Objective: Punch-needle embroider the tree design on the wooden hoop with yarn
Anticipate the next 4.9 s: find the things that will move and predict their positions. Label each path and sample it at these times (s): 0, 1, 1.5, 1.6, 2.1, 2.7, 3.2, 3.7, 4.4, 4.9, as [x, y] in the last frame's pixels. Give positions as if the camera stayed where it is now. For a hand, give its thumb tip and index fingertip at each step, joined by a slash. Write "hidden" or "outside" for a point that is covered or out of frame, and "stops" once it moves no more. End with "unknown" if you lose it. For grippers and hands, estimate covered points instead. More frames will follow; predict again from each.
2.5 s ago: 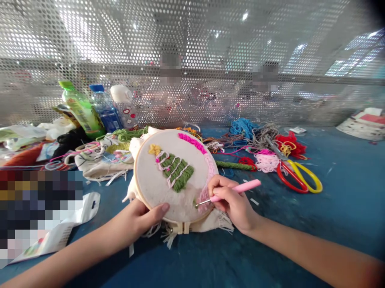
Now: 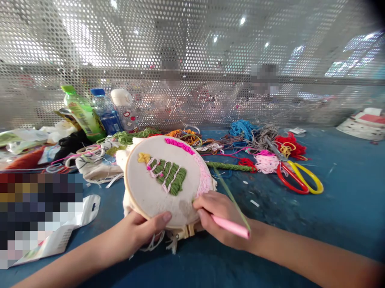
wooden embroidery hoop with fabric: [168, 182] [171, 172] stops
pink punch needle: [223, 222] [228, 192] [219, 213] [216, 212] [232, 193] [218, 207] [229, 199] [232, 208] [232, 208] [216, 214]
left hand: [172, 210]/[176, 222] [164, 193]/[163, 210] [167, 199]/[164, 216] [168, 201]/[166, 215] [166, 197]/[163, 214] [169, 202]/[163, 217] [166, 191]/[152, 210] [166, 190]/[154, 211] [165, 191]/[148, 214] [166, 195]/[153, 216]
right hand: [201, 209]/[200, 216] [218, 189]/[217, 197] [206, 206]/[204, 213] [203, 208]/[199, 212] [221, 190]/[217, 199] [202, 206]/[198, 206] [216, 194]/[213, 202] [217, 201]/[213, 210] [217, 200]/[214, 210] [199, 207]/[196, 208]

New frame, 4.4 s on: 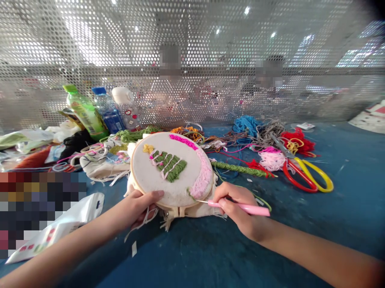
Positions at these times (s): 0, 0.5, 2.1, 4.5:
pink punch needle: [235, 207] [218, 212] [228, 201] [216, 200]
left hand: [167, 189]/[150, 213] [168, 193]/[155, 214] [166, 191]/[152, 214] [172, 186]/[158, 217]
right hand: [220, 199]/[216, 208] [202, 206]/[198, 206] [217, 195]/[215, 204] [205, 195]/[198, 196]

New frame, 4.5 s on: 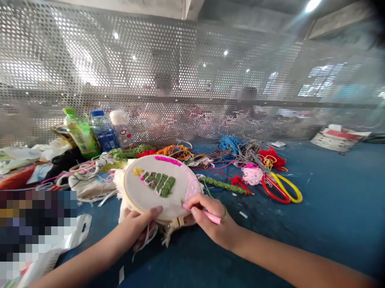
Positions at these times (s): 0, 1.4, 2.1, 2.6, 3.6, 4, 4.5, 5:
pink punch needle: [203, 214] [200, 220] [220, 218] [205, 212] [207, 233] [216, 218] [211, 231] [222, 220]
left hand: [164, 203]/[149, 236] [170, 225]/[160, 250] [163, 215]/[153, 238] [171, 222]/[161, 245] [163, 221]/[152, 246] [164, 217]/[154, 240] [161, 215]/[150, 241] [159, 221]/[149, 242]
right hand: [194, 210]/[188, 211] [191, 217]/[187, 220] [212, 212]/[206, 220] [194, 211]/[192, 217] [196, 228]/[191, 232] [209, 214]/[203, 222] [199, 225]/[196, 231] [212, 216]/[205, 227]

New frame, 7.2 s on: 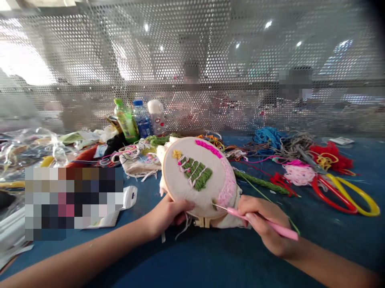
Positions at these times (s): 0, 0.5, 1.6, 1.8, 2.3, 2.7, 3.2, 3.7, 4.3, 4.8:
pink punch needle: [257, 222] [256, 211] [234, 176] [231, 169] [218, 165] [208, 165] [206, 164] [194, 168] [203, 174] [203, 174]
stick wound with green yarn: [263, 183] [263, 183] [263, 183] [263, 183] [263, 183] [272, 201] [279, 165] [276, 156] [250, 149] [248, 183]
loose red yarn tangle: [281, 180] [281, 180] [281, 180] [281, 180] [281, 180] [281, 180] [281, 180] [281, 180] [281, 180] [266, 168]
left hand: [193, 204]/[185, 216] [195, 201]/[184, 216] [216, 177]/[207, 176] [223, 178]/[214, 183] [221, 177]/[217, 183] [216, 176]/[213, 180] [214, 176]/[211, 179] [199, 171]/[194, 182] [236, 153]/[232, 151] [244, 174]/[234, 170]
right hand: [244, 213]/[239, 220] [243, 203]/[238, 211] [219, 176]/[224, 185] [216, 166]/[220, 170] [252, 122]/[235, 132] [261, 194]/[266, 193] [289, 155]/[287, 141] [278, 159]/[268, 154] [258, 152]/[251, 153] [271, 140]/[269, 146]

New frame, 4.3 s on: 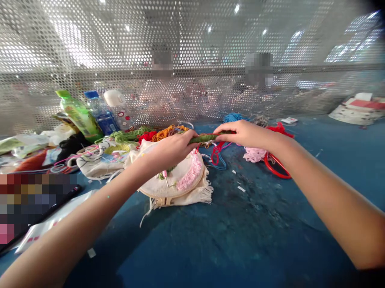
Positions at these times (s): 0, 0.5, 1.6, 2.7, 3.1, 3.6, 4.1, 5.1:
stick wound with green yarn: [211, 137] [211, 169] [199, 123] [214, 134] [222, 106] [257, 111] [245, 106] [214, 119]
loose red yarn tangle: [217, 151] [226, 153] hidden [231, 142] stops
left hand: [197, 143]/[195, 141] [206, 161]/[199, 159] [181, 128]/[177, 135] [168, 115]/[162, 127] [176, 145]/[165, 151] [119, 96]/[108, 113] [154, 128]/[149, 129] [169, 114]/[159, 128]
right hand: [216, 140]/[213, 141] [227, 127]/[227, 132] unknown

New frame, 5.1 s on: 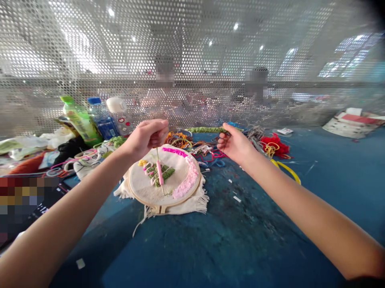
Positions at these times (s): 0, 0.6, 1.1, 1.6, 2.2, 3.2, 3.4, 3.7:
pink punch needle: [160, 175] [160, 175] [160, 175] [160, 175] [170, 167] [172, 165] [177, 168] [178, 171]
stick wound with green yarn: [211, 130] [222, 127] [237, 135] [215, 148] stops
left hand: [167, 123]/[157, 137] [128, 105]/[122, 115] [105, 101]/[110, 110] unknown
right hand: [224, 124]/[225, 129] [229, 126]/[236, 133] [250, 128]/[247, 128] [221, 139]/[223, 132] [166, 147]/[173, 157] [168, 182]/[172, 178] [170, 181]/[174, 177] [171, 183]/[172, 181]

